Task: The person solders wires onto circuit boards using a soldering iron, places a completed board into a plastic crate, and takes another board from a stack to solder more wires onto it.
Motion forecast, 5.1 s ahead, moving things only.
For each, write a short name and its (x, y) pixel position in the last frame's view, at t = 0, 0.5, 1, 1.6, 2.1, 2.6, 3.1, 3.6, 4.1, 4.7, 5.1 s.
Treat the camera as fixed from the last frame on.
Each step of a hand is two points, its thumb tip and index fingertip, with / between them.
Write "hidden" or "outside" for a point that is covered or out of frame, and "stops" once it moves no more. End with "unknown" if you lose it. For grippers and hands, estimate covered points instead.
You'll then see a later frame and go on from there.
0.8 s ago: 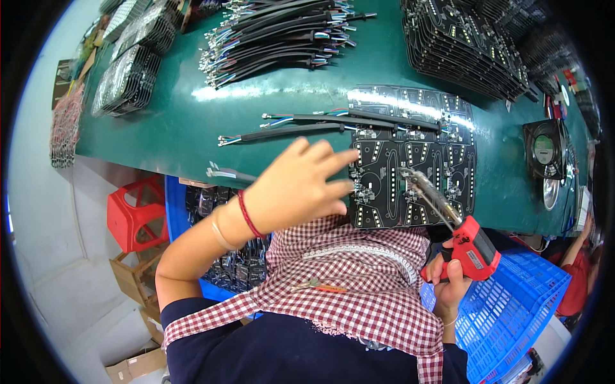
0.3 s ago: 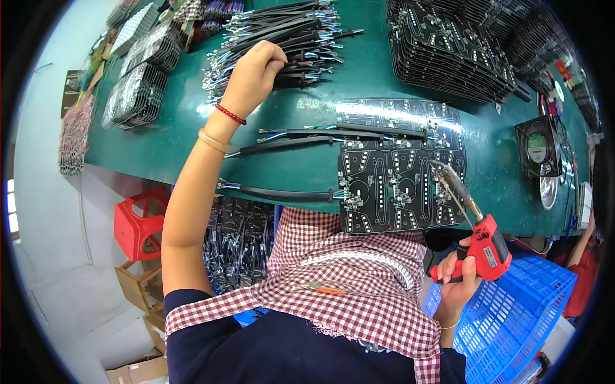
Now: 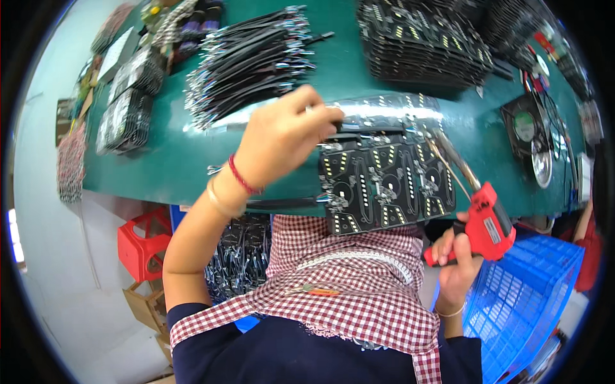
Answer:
red soldering gun: (483, 206) (456, 174) (468, 205) (442, 238) (440, 239) (443, 239) (441, 242) (447, 237) (442, 242) (434, 249) (432, 248)
black sleeved wire cable: (277, 142) (305, 210) (286, 201) (287, 202) stops
left hand: (320, 127)/(336, 118) (372, 231)/(405, 220) (343, 205)/(369, 190) (340, 202)/(367, 191) (344, 206)/(367, 191) stops
right hand: (465, 235)/(461, 212) (413, 214)/(427, 185) (458, 236)/(451, 215) (436, 265)/(432, 251) (430, 267)/(428, 253) (437, 267)/(435, 248) (429, 269)/(428, 260) (443, 265)/(439, 249) (430, 270)/(431, 262) (421, 274)/(431, 258) (419, 271)/(430, 251)

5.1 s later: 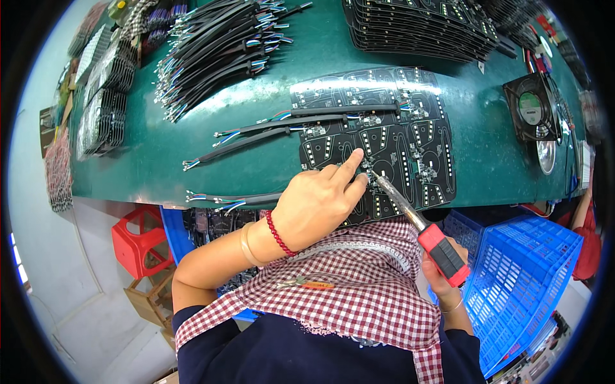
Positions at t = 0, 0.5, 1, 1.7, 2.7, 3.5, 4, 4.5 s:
red soldering gun: (431, 237) (439, 240) (441, 239) (439, 236) (457, 223) (452, 218) (493, 202) (499, 192)
left hand: (340, 195)/(360, 177) (341, 195)/(360, 177) (339, 194)/(359, 177) (342, 195)/(360, 179) (342, 196)/(358, 180) (341, 197)/(359, 182) (340, 197)/(359, 182) (344, 226)/(357, 168)
right hand: (417, 261)/(429, 240) (420, 264)/(428, 253) (424, 265)/(428, 260) (423, 264)/(429, 253) (451, 254)/(442, 234) (447, 247)/(444, 238) (493, 229)/(474, 212) (491, 217)/(475, 195)

